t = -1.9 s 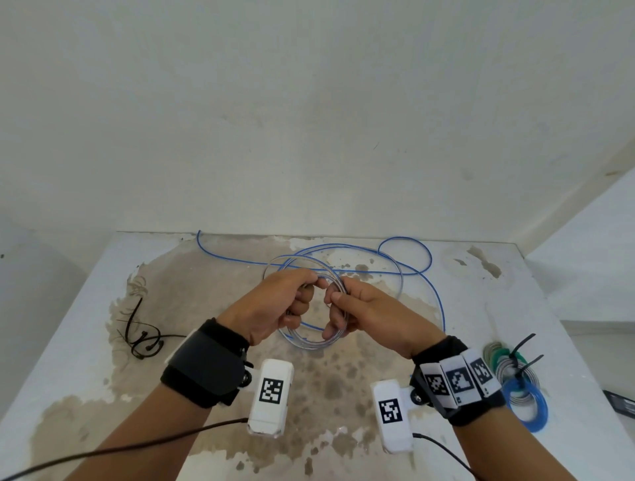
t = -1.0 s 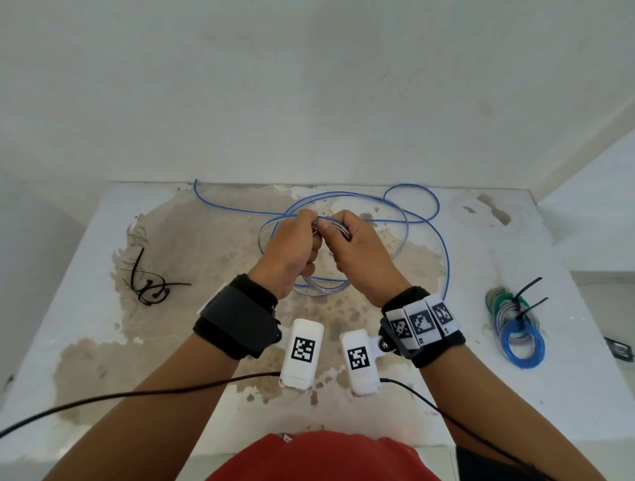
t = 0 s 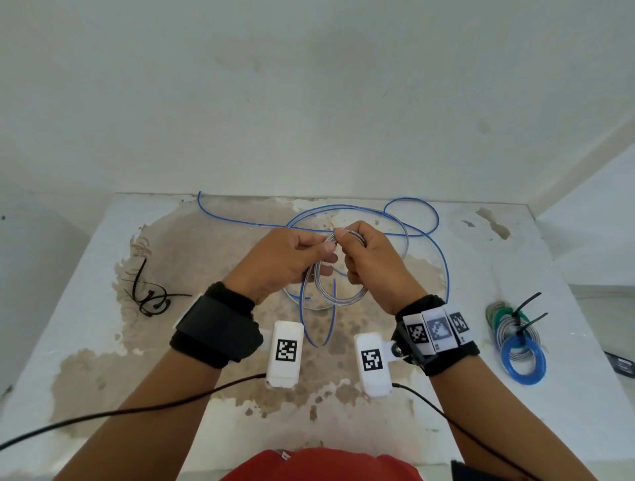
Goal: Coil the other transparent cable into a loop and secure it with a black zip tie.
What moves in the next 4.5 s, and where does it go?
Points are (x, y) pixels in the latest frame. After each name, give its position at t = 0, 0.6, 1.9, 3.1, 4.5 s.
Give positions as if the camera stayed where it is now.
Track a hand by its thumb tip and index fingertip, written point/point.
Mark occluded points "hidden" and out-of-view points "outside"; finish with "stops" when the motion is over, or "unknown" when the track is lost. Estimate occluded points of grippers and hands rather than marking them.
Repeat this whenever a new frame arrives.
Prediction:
transparent cable: (339, 268) (337, 263) (322, 232) (340, 262) (301, 197)
left hand: (332, 243)/(338, 242) (325, 238)/(327, 239) (302, 226)/(309, 229) (304, 230)/(314, 238) (284, 203)/(289, 205)
right hand: (337, 230)/(343, 245) (333, 224)/(329, 231) (352, 224)/(341, 220) (356, 239)/(354, 252) (323, 244)/(311, 234)

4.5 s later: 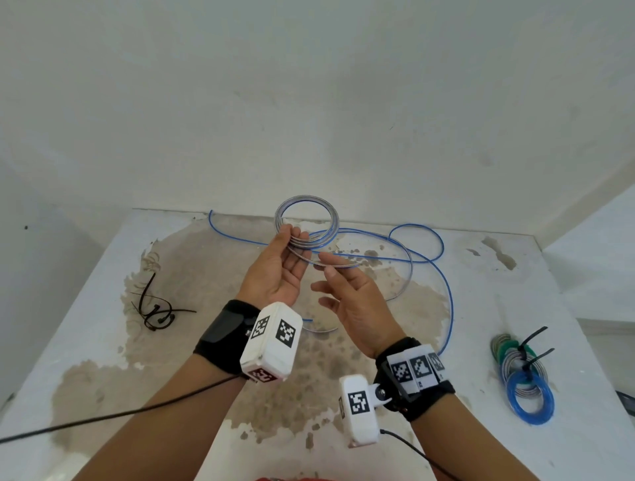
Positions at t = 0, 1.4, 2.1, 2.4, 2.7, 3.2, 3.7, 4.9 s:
transparent cable: (307, 222) (319, 257) (319, 262) (320, 262) (323, 272) (330, 282) (325, 288) (285, 239)
left hand: (290, 227)/(295, 229) (300, 250)/(304, 251) (303, 250)/(307, 259) (305, 252)/(308, 260) (307, 256)/(312, 265) (309, 254)/(324, 269) (314, 257)/(321, 273) (258, 232)/(271, 235)
right hand: (326, 269)/(314, 258) (333, 268)/(331, 269) (324, 279)/(333, 275) (326, 278)/(326, 276) (335, 259)/(327, 266) (338, 252)/(330, 260) (331, 254)/(327, 266) (317, 271)/(300, 277)

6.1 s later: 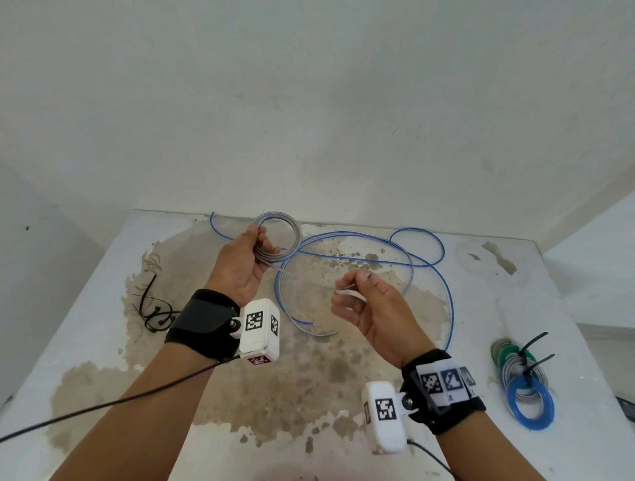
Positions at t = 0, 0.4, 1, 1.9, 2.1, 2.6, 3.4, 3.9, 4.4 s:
transparent cable: (277, 237) (314, 281) (276, 241) (270, 233) (296, 248) (323, 289) (314, 289) (327, 309) (377, 332)
left hand: (254, 227)/(266, 231) (300, 256)/(308, 268) (254, 235)/(265, 237) (255, 227)/(263, 229) (281, 231)/(293, 239) (318, 261)/(325, 277) (303, 248)/(304, 268) (324, 263)/(323, 282) (368, 281)/(367, 302)
right hand: (354, 275)/(339, 277) (343, 249)/(337, 248) (334, 267)/(323, 275) (365, 263)/(351, 271) (387, 242)/(371, 235) (338, 237)/(333, 233) (327, 273)/(322, 275) (342, 280)/(332, 284) (395, 305)/(383, 317)

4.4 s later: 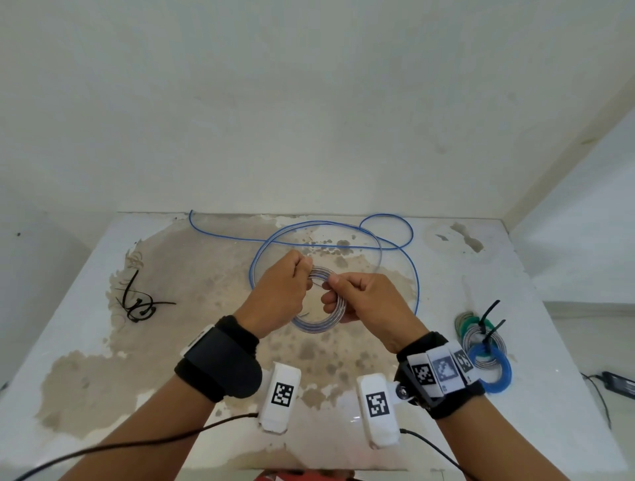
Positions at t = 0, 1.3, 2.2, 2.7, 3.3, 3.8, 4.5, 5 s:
transparent cable: (317, 300) (223, 315) (110, 327) (182, 310) (290, 310) (295, 301) (310, 305) (318, 301)
black zip tie: hidden hidden (138, 283) (218, 255) (316, 287) (314, 297) (312, 280) (316, 273)
left hand: (309, 255)/(308, 274) (197, 286)/(203, 299) (100, 303)/(99, 315) (174, 283)/(176, 296) (276, 280)/(280, 293) (279, 270)/(285, 283) (295, 271)/(309, 280) (302, 267)/(316, 275)
right hand: (331, 274)/(323, 286) (207, 333)/(211, 334) (151, 292)/(149, 288) (220, 263)/(215, 269) (318, 279)/(303, 290) (322, 288)/(315, 296) (311, 281)/(304, 282) (322, 273)/(313, 271)

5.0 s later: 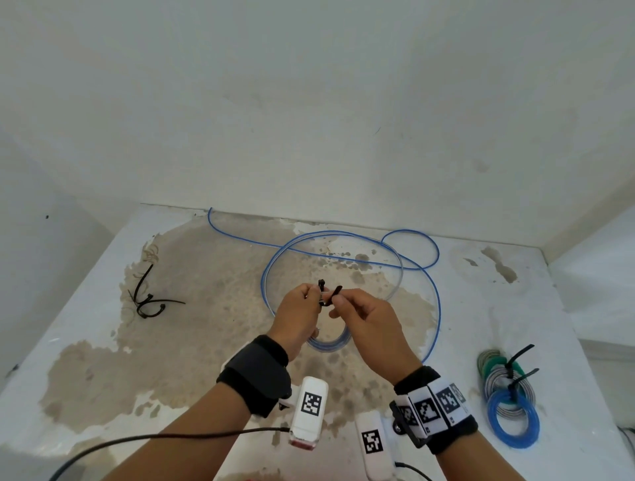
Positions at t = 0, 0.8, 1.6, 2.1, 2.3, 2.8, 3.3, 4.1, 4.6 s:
transparent cable: (328, 324) (334, 325) (330, 330) (334, 334) (333, 335) (338, 338) (340, 336) (340, 340) (336, 343)
black zip tie: (329, 296) (333, 300) (333, 301) (337, 295) (339, 294) (342, 295) (344, 281) stops
left hand: (316, 286)/(330, 296) (323, 284)/(334, 295) (327, 290)/(336, 300) (331, 293)/(330, 307) (332, 296)/(328, 310) (333, 296)/(329, 312) (333, 292)/(334, 307) (346, 295)/(347, 310) (343, 303)/(338, 314)
right hand: (336, 298)/(326, 295) (335, 295)/(332, 310) (339, 281)/(338, 291) (342, 269)/(341, 275) (344, 267)/(343, 274) (338, 274)/(334, 288) (339, 283)/(337, 285) (342, 284)/(339, 290) (340, 279)/(343, 288)

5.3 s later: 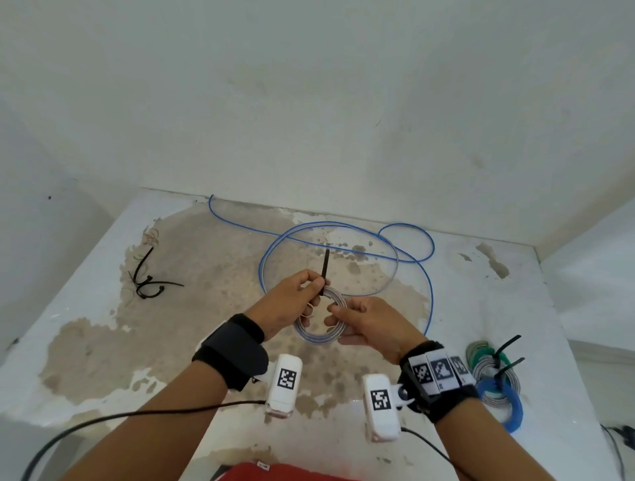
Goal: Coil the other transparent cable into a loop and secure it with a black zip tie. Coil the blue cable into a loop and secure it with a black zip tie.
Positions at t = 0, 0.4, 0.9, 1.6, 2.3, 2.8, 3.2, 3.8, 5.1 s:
transparent cable: (320, 315) (317, 311) (273, 330) (243, 341) (256, 319) (312, 338) (368, 364) (520, 457) (510, 436)
black zip tie: (324, 272) (320, 275) (285, 284) (258, 290) (265, 264) (311, 298) (360, 323) (505, 444) (517, 394)
left hand: (323, 278)/(329, 287) (306, 299)/(312, 304) (287, 280)/(297, 290) (260, 291)/(271, 299) (271, 272)/(273, 281) (309, 311)/(320, 320) (363, 340)/(368, 340) (342, 418)/(338, 377) (332, 380)/(336, 375)
right hand: (332, 305)/(328, 311) (329, 308)/(322, 307) (293, 313)/(286, 319) (275, 277)/(257, 288) (277, 334)/(272, 321) (344, 353)/(330, 337) (394, 379)/(377, 364) (492, 447)/(491, 441) (394, 386)/(392, 389)

